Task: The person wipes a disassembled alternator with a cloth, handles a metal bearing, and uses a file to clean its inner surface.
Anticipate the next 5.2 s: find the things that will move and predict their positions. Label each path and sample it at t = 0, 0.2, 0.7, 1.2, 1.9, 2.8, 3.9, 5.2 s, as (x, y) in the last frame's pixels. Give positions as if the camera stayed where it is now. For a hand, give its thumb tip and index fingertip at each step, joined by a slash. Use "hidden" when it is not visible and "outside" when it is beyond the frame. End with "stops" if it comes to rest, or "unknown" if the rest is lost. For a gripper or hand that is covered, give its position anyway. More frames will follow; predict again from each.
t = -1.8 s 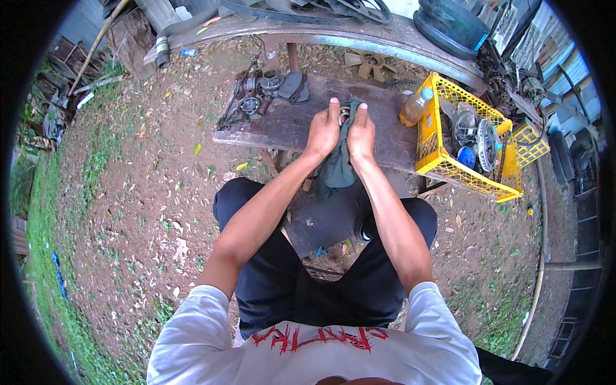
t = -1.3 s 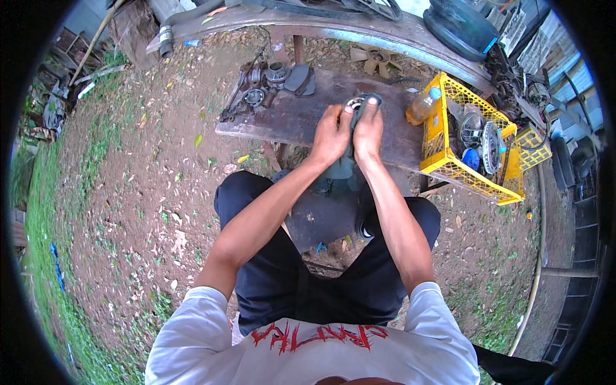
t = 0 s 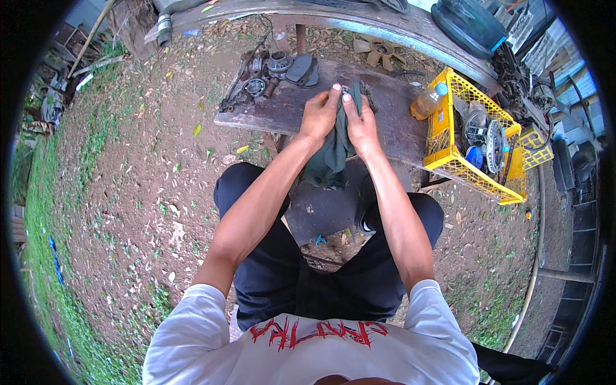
dark green cloth: (332, 152) (330, 165) (342, 155) (355, 134) (343, 168) (342, 153) (346, 130) (332, 152)
steel ball bearing: (345, 93) (347, 95) (355, 101) (326, 98) (350, 107) (348, 98) (330, 93) (341, 97)
left hand: (336, 86)/(342, 99) (342, 99)/(340, 112) (353, 106)/(355, 104) (325, 81)/(326, 92) (335, 96)/(339, 100) (335, 88)/(333, 99) (321, 80)/(332, 90) (329, 76)/(338, 91)
right hand: (348, 97)/(344, 98) (351, 97)/(350, 107) (374, 95)/(372, 101) (400, 100)/(374, 104) (362, 99)/(351, 106) (355, 94)/(349, 93) (373, 105)/(350, 96) (355, 95)/(349, 88)

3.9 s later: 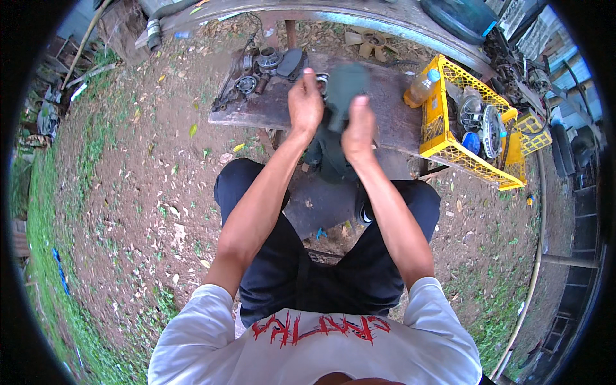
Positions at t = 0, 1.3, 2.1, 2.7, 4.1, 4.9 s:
dark green cloth: (338, 120) (326, 143) (340, 148) (352, 151) (334, 142) (338, 161)
steel ball bearing: (321, 85) (332, 89) (348, 88) (357, 109) (336, 107) (344, 97)
left hand: (311, 73)/(323, 82) (319, 68)/(329, 82) (336, 80)/(341, 99) (352, 99)/(345, 106) (335, 87)/(331, 94) (332, 91)/(339, 96)
right hand: (363, 94)/(340, 86) (345, 85)/(340, 79) (373, 74)/(353, 77) (370, 81)/(359, 91) (356, 97)/(345, 79) (352, 90)/(349, 94)

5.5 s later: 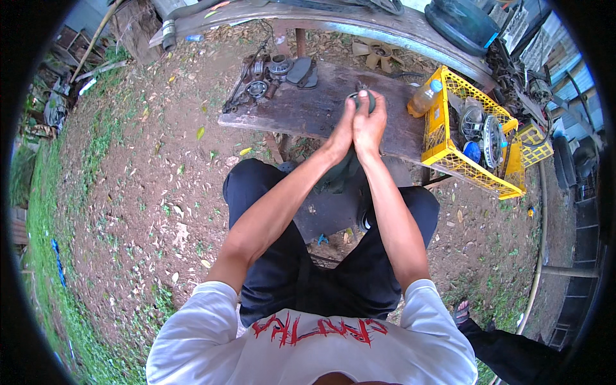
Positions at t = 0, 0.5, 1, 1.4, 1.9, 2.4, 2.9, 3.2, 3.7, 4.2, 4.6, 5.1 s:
dark green cloth: (342, 168) (340, 151) (347, 158) (343, 142) (340, 169) (347, 175) (355, 167) (358, 169) (353, 179) (342, 203) stops
steel ball bearing: (354, 98) (330, 110) hidden hidden hidden hidden hidden hidden (370, 154) (361, 151) (372, 157) (376, 156)
left hand: (346, 99)/(368, 103) (327, 99)/(372, 111) (367, 133)/(363, 117) (330, 100)/(332, 95) (350, 131)/(353, 135) (360, 124)/(356, 138) (371, 106)/(372, 131) (384, 112)/(374, 136) (382, 141)/(366, 144) (364, 133)/(350, 148) (375, 144)/(365, 153) (378, 150)/(369, 153)
right hand: (363, 92)/(367, 93) (345, 103)/(353, 102) (382, 97)/(386, 96) (381, 103)/(377, 99) (360, 144)/(364, 126) (373, 134)/(374, 132) (381, 124)/(383, 125) (381, 137)/(387, 128) (374, 152)/(376, 147) (365, 154)/(373, 139) (360, 166)/(378, 141) (365, 165)/(383, 142)

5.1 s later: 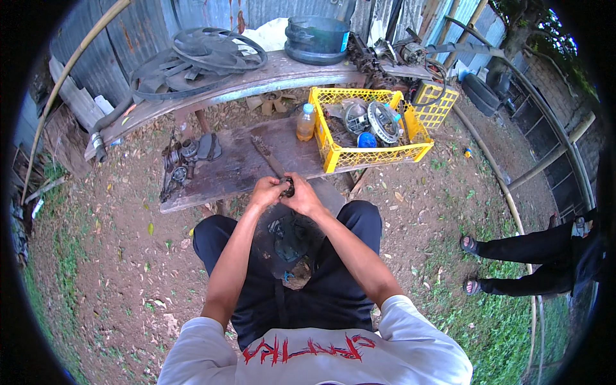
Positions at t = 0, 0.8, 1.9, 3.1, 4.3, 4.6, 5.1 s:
steel ball bearing: (287, 187) (318, 148) (374, 157) hidden (406, 145) stops
silver ring-shaped alternator housing: (383, 122) (383, 122) (383, 122) (383, 122) (385, 121) (409, 118) (398, 108)
left hand: (287, 182)/(282, 187) (303, 135)/(302, 135) (341, 155)/(333, 161) (368, 172)/(361, 174) (349, 151)/(337, 153) (349, 134)/(335, 128) (346, 137)/(342, 129)
right hand: (281, 197)/(287, 173) (315, 158)/(313, 159) (369, 162)/(362, 165) (382, 150)/(381, 158) (373, 145)/(378, 142) (400, 136)/(407, 140) (404, 122)/(412, 122)

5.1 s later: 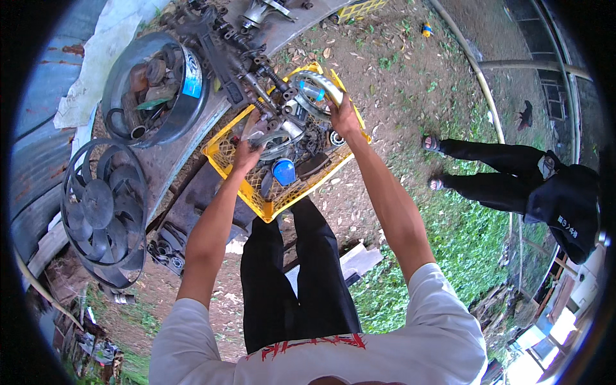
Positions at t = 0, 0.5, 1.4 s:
silver ring-shaped alternator housing: (319, 95) (328, 96) (329, 104)
small clear plastic bag: (255, 128) (252, 136) (287, 140)
left hand: (266, 147)/(258, 130) (242, 142)/(228, 142) (255, 130)/(252, 116)
right hand: (331, 105)/(343, 93) (332, 122)/(349, 114) (323, 99)/(323, 96)

